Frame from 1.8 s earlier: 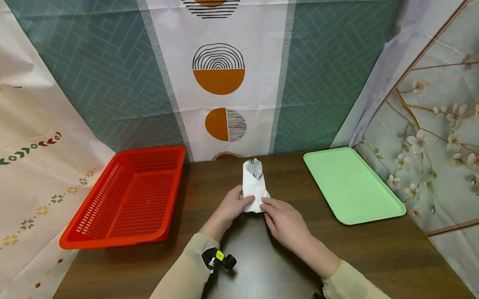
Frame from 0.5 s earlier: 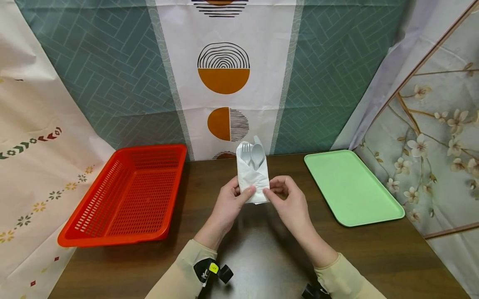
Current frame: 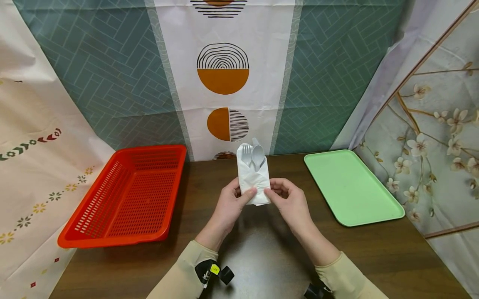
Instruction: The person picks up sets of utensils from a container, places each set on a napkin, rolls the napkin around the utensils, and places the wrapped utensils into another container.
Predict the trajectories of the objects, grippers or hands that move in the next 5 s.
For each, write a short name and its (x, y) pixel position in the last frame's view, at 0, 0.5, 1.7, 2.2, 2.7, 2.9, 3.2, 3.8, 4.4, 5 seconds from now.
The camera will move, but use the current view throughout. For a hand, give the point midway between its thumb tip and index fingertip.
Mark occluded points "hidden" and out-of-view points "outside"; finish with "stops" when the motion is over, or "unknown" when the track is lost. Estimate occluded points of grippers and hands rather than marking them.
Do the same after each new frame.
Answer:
white napkin-wrapped cutlery set: (253, 174) (253, 174) (251, 173) (251, 173) (247, 176) stops
right hand: (263, 187) (264, 185) (269, 191) (269, 188) (267, 184) (269, 181) (264, 183) (273, 183) (266, 191) (269, 187)

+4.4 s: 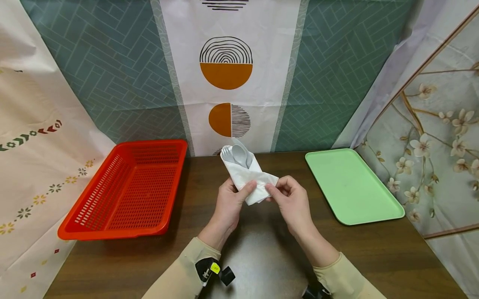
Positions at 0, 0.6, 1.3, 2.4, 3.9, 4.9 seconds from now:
white napkin-wrapped cutlery set: (245, 173) (245, 173) (246, 173) (252, 176) (219, 172) (176, 171)
left hand: (251, 180) (252, 181) (254, 181) (258, 183) (222, 183) (177, 179)
right hand: (267, 188) (271, 184) (261, 183) (266, 183) (244, 191) (197, 206)

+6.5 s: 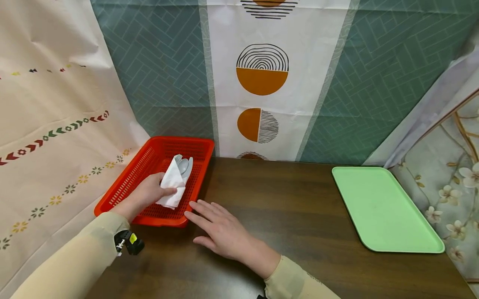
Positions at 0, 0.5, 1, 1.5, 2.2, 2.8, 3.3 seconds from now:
white napkin-wrapped cutlery set: (174, 181) (179, 188) (180, 189) stops
left hand: (172, 187) (175, 193) (175, 194) (172, 194) (170, 194) (171, 202) (172, 203)

